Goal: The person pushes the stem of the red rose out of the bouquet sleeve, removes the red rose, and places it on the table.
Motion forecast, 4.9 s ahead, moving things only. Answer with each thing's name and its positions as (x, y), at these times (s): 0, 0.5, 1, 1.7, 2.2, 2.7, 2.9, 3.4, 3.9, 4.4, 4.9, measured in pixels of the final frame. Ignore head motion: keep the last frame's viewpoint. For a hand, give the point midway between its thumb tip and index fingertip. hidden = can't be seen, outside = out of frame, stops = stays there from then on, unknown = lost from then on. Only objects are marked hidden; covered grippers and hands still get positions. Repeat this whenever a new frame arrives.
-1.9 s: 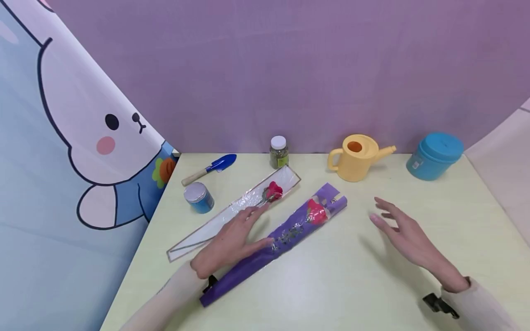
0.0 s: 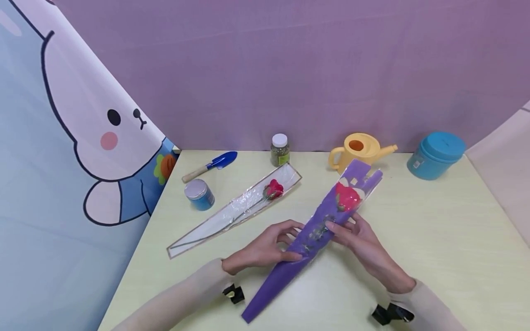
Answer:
purple bouquet sleeve: (311, 239) (328, 225) (350, 195) (350, 194) (347, 195) (338, 198) (338, 200) (349, 194) (347, 194) (341, 198) (343, 199)
large leafy red rose: (347, 198) (363, 181) (390, 149) (387, 145) (377, 145) (364, 144) (368, 142) (395, 126) (387, 129) (378, 136) (384, 143)
left hand: (304, 244) (314, 238) (311, 244) (315, 245) (316, 242) (317, 239) (317, 239) (317, 245) (321, 223) (328, 216) (326, 221)
right hand: (332, 212) (347, 197) (372, 168) (368, 164) (355, 171) (340, 182) (340, 182) (363, 163) (358, 167) (350, 174) (366, 162)

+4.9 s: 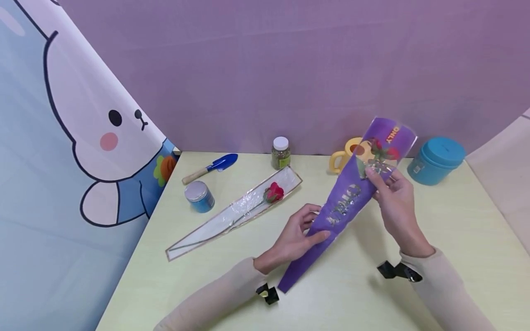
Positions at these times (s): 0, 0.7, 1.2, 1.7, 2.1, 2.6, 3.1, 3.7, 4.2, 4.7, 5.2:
purple bouquet sleeve: (344, 203) (346, 208) (341, 214) (324, 219) (323, 220) (325, 219) (331, 218) (341, 211) (340, 210) (334, 221) (329, 223)
large leafy red rose: (386, 147) (386, 153) (380, 143) (368, 138) (368, 137) (369, 136) (387, 127) (413, 111) (412, 116) (393, 127) (387, 131)
right hand: (368, 166) (370, 165) (360, 174) (339, 188) (334, 196) (331, 203) (344, 191) (361, 171) (357, 175) (348, 184) (367, 168)

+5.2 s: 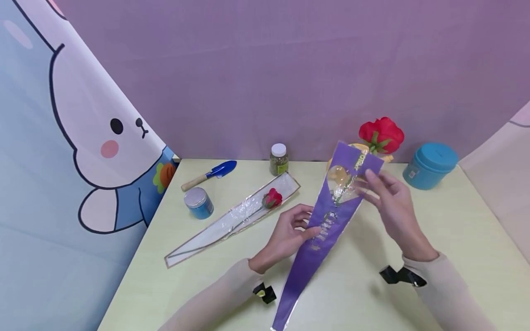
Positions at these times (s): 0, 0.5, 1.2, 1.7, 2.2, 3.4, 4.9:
purple bouquet sleeve: (326, 226) (325, 236) (317, 244) (304, 247) (298, 253) (303, 255) (301, 262)
white gold-edged bouquet sleeve: (236, 219) (236, 219) (236, 219) (236, 219) (236, 219) (236, 219) (247, 211)
large leafy red rose: (381, 136) (380, 148) (434, 127) (464, 148) (490, 166) (415, 201) (415, 202)
left hand: (318, 222) (318, 231) (311, 239) (299, 244) (296, 249) (298, 243) (239, 203)
right hand: (363, 172) (369, 164) (416, 147) unknown

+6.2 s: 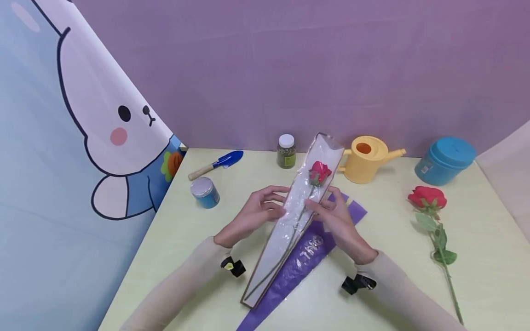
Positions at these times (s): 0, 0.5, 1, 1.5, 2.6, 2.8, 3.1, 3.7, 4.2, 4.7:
white gold-edged bouquet sleeve: (291, 218) (311, 206) (340, 179) (341, 179) (330, 190) (333, 190) (336, 187) (336, 183) (337, 182) (334, 188)
small red rose with bare stem: (319, 173) (340, 163) (373, 141) (375, 142) (358, 137) (366, 137) (367, 134) (375, 128) (375, 127) (372, 133)
left hand: (285, 201) (299, 213) (304, 227) (303, 228) (304, 230) (305, 232) (306, 233) (305, 237) (307, 226) (307, 222)
right hand: (312, 195) (330, 183) (357, 162) (360, 163) (337, 180) (340, 180) (343, 175) (350, 167) stops

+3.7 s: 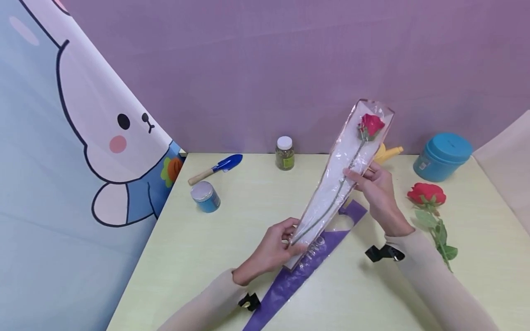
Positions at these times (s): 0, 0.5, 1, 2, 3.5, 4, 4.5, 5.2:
white gold-edged bouquet sleeve: (335, 183) (335, 182) (332, 187) (332, 199) (315, 207) (311, 211) (316, 209) (332, 196)
small red rose with bare stem: (371, 127) (371, 126) (368, 132) (362, 143) (341, 130) (346, 128) (365, 124) (412, 102)
left hand: (306, 237) (307, 227) (307, 222) (312, 231) (308, 223) (305, 223) (307, 225) (310, 227)
right hand: (347, 166) (347, 166) (345, 169) (354, 163) (322, 191) (317, 197) (323, 191) (349, 171)

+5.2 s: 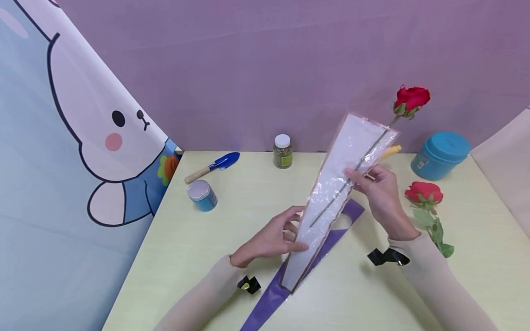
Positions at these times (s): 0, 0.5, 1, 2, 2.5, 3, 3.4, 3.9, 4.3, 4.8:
white gold-edged bouquet sleeve: (330, 195) (323, 201) (321, 199) (316, 204) (297, 212) (276, 218) (265, 220) stops
small red rose with bare stem: (412, 100) (398, 104) (405, 110) (416, 116) (474, 101) (451, 132) (437, 152) (382, 185) (377, 188) (376, 190)
left hand: (308, 227) (311, 207) (307, 208) (299, 215) (284, 219) (267, 221) (257, 222) stops
right hand: (347, 170) (340, 174) (347, 166) (395, 134) (441, 123) unknown

